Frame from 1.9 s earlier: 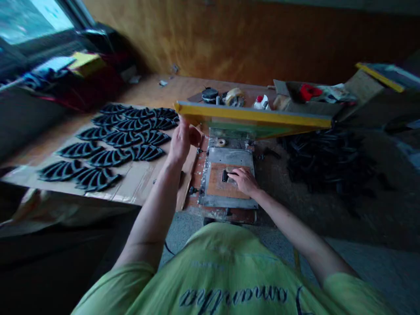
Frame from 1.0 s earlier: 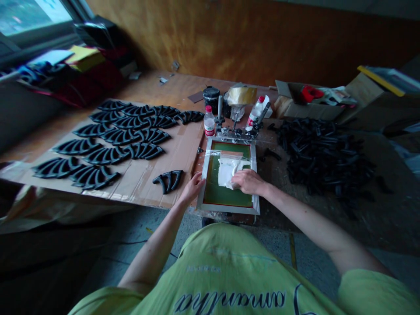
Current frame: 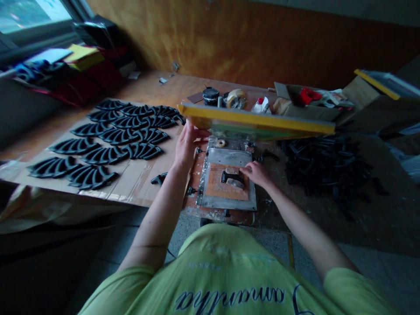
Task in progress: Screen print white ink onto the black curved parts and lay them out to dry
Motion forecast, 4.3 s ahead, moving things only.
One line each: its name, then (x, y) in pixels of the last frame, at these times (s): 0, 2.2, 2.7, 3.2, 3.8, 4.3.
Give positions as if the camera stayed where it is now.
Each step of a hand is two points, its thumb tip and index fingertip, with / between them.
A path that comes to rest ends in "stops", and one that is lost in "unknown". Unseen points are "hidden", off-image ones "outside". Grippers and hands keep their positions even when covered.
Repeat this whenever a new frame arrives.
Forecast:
yellow-edged printing screen: (253, 125) (255, 119) (255, 119) (255, 119) (254, 119) (229, 178)
black curved part: hidden (273, 173) (238, 176) (228, 177) hidden hidden
left hand: (189, 120)/(202, 122) (234, 236)/(257, 205) unknown
right hand: (243, 168)/(248, 169) (265, 178)/(271, 167) (233, 180)/(233, 172) (227, 179)/(226, 177) (221, 189)/(216, 177) (240, 155)/(242, 144)

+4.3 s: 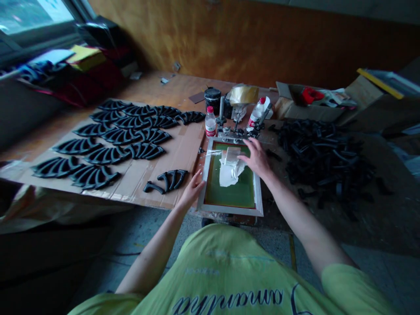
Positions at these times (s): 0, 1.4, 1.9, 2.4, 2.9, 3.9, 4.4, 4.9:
yellow-edged printing screen: (231, 178) (248, 144) (256, 119) stops
fanned bunch of black curved parts: (175, 179) (175, 179) (175, 179) (175, 179) (175, 179) (155, 161) (176, 124) (181, 123)
black curved part: hidden (234, 177) (225, 175) (142, 197) hidden hidden hidden hidden
black curved part: (294, 200) (294, 200) (294, 200) (292, 198) (280, 181) (225, 175) (224, 172) (225, 171)
left hand: (207, 181)/(201, 172) (192, 131)/(205, 132) (228, 178)/(230, 185) (150, 191)/(157, 195) unknown
right hand: (242, 155)/(244, 144) (256, 158)/(257, 160) (230, 178)/(230, 179) (294, 203)/(292, 205) (276, 184)/(281, 184) (233, 177)/(228, 174) stops

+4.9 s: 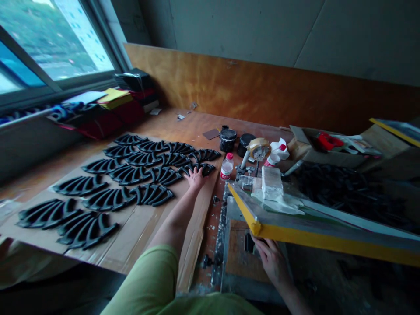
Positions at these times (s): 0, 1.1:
fanned bunch of black curved parts: (198, 169) (211, 185)
right hand: (260, 247)/(250, 239) (281, 224)/(283, 207)

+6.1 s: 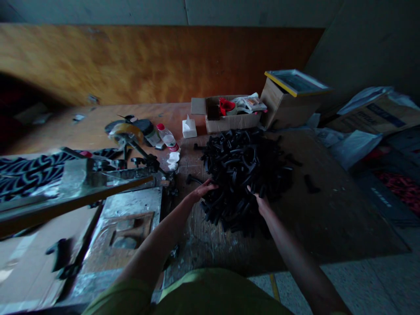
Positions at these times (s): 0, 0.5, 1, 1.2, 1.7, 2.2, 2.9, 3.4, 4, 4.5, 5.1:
yellow-edged printing screen: (72, 197) (72, 197) (72, 197) (72, 197) (72, 197) (72, 197) (72, 197) (86, 243) (112, 239) (120, 234) (100, 244)
small ink squeegee: (76, 178) (76, 178) (76, 178) (76, 178) (76, 178) (76, 178) (76, 178) (76, 178) (67, 242) (63, 259) (58, 219)
heap of black curved parts: (231, 197) (211, 205) (214, 212) (216, 211) (201, 207) stops
black curved part: hidden hidden hidden hidden hidden (39, 284) (40, 274) hidden hidden hidden hidden
left hand: (219, 187)/(217, 181) (201, 205)/(199, 196) (186, 220)/(188, 214) (181, 225)/(182, 217) (151, 240)/(159, 227) (57, 252)/(85, 236) outside outside/(13, 248) (68, 262)/(88, 239) (65, 263)/(88, 239) outside/(32, 249)
right hand: (248, 187)/(249, 183) (212, 205)/(214, 196) (260, 223)/(266, 214) (242, 219)/(247, 211) (238, 214)/(240, 199) (152, 227)/(166, 212) (105, 247)/(106, 231) (144, 210)/(151, 208) (110, 232)/(111, 233) (108, 243)/(104, 245) (116, 194)/(126, 179)

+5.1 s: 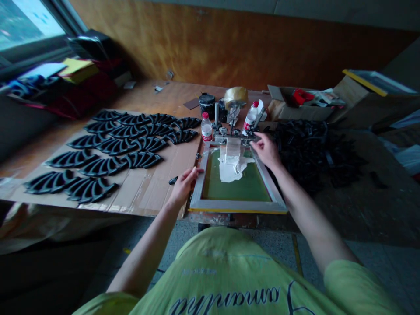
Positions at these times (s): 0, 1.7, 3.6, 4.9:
yellow-edged printing screen: (235, 179) (251, 124) (234, 181) (251, 121)
black curved part: hidden (236, 178) hidden (157, 196)
right hand: (251, 145)/(253, 137) (243, 180)/(236, 173) (243, 146)/(244, 137) (268, 174)/(272, 175)

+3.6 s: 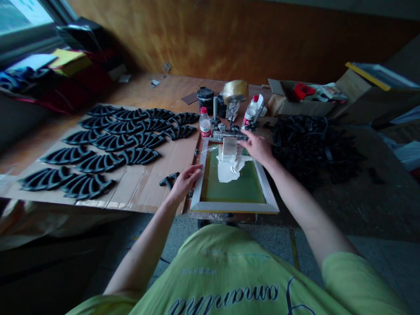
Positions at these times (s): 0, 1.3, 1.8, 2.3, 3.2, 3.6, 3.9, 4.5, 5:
yellow-edged printing screen: (233, 178) (251, 116) (251, 116) (235, 174) (228, 177) (229, 178) (245, 149) (252, 117) (252, 117)
small ink squeegee: (230, 148) (230, 148) (230, 148) (230, 148) (230, 177) (232, 154) stops
black curved part: hidden hidden (228, 178) hidden hidden hidden (232, 177) (208, 181) (153, 197)
left hand: (201, 170)/(202, 167) (164, 189)/(165, 197) unknown
right hand: (243, 142)/(244, 133) (268, 170)/(271, 171) (237, 178)/(230, 174) unknown

